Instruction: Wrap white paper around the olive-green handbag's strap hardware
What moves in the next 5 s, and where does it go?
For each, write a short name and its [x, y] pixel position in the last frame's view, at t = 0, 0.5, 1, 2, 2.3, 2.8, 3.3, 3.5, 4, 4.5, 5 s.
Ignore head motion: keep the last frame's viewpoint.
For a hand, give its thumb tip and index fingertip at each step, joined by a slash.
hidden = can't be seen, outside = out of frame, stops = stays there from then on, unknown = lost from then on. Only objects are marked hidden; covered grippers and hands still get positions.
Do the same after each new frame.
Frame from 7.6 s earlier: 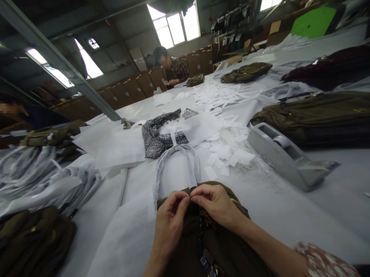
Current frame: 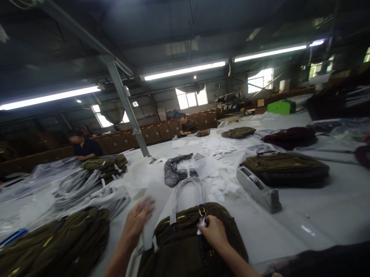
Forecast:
white wrapping paper sheet: [145, 223] [183, 251] [192, 248] [210, 242] [214, 241] [205, 244] [207, 244] [211, 244] [213, 246] [217, 249] [217, 246]
metal charm with dark tassel: [202, 223] [207, 221] [207, 207] [202, 207] [201, 207] [202, 216] [204, 223] [204, 231] stops
left hand: [151, 206]/[153, 199] [167, 254]/[171, 250] unknown
right hand: [204, 228]/[204, 224] [209, 223]/[207, 225] [211, 209]/[207, 211] [208, 206]/[204, 210] [206, 204]/[204, 208] [210, 223]/[203, 219] [211, 231]/[208, 226] [219, 215]/[222, 221] [208, 215]/[208, 219] [212, 217]/[210, 220] [216, 219]/[216, 223]

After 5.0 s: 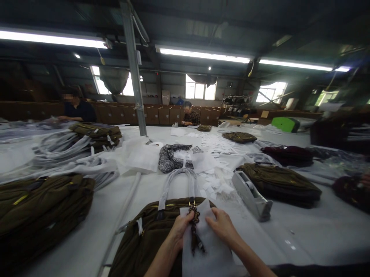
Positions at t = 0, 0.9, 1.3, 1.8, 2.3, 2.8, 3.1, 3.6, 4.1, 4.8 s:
white wrapping paper sheet: [206, 243] [192, 244] [196, 247] [192, 240] [194, 243] [195, 244] [198, 246] [191, 244] [193, 243] [194, 230]
left hand: [197, 211]/[198, 212] [196, 210]/[197, 214] [195, 213]/[196, 214] [195, 210]/[195, 210] [191, 217]/[192, 217] [189, 218]/[195, 219] [197, 221]/[196, 213] [187, 209]/[190, 216] [196, 211]/[196, 217] [196, 215]/[194, 217]
right hand: [209, 216]/[208, 220] [200, 241]/[195, 221] [204, 243]/[202, 242] [192, 207]/[196, 215] [194, 210]/[198, 213] [194, 210]/[199, 208] [193, 200]/[196, 212] [193, 207]/[195, 214] [193, 207]/[193, 213] unknown

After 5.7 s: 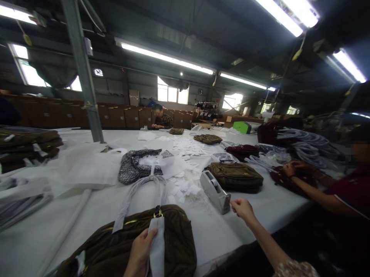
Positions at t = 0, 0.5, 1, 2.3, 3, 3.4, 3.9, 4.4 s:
white wrapping paper sheet: [157, 248] [154, 269] [157, 263] [147, 263] [146, 276] [146, 275] [150, 276] [150, 276]
piece of clear tape: [230, 202] [185, 224] [152, 228] [152, 231] hidden hidden hidden hidden
left hand: [158, 229]/[158, 230] [157, 229]/[158, 233] [155, 229]/[156, 236] [152, 229]/[157, 232] [155, 229]/[157, 233] [149, 269]/[151, 265] outside/[149, 266] outside/[149, 264]
right hand: [231, 202]/[232, 209] [189, 222]/[189, 227] [154, 226]/[159, 231] [156, 228]/[156, 230] [153, 248]/[154, 256] [154, 246]/[152, 253] [152, 251]/[150, 259] [145, 251]/[148, 263]

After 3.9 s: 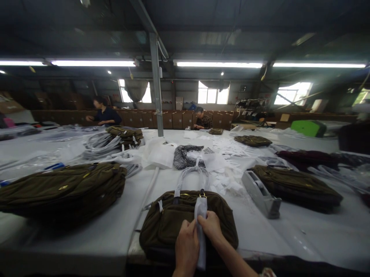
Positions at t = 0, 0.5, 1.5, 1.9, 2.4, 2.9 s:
white wrapping paper sheet: [201, 231] [201, 231] [199, 223] [198, 223] stops
left hand: [194, 227]/[200, 224] [193, 232]/[200, 223] [195, 226]/[193, 219] [193, 225]/[192, 221] [195, 232]/[194, 223] [192, 246]/[197, 230]
right hand: [201, 217]/[200, 221] [197, 214]/[199, 223] [198, 210]/[199, 216] [199, 219]/[198, 226] [197, 225]/[197, 227] [197, 223]/[197, 227]

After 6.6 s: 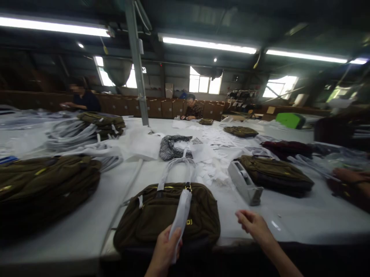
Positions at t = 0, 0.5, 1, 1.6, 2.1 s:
piece of clear tape: [235, 215] [179, 228] [177, 226] [179, 220] hidden
right hand: [237, 213]/[236, 218] [178, 223]/[182, 235] [178, 222]/[185, 236] [181, 213]/[182, 220] [188, 221]/[178, 224]

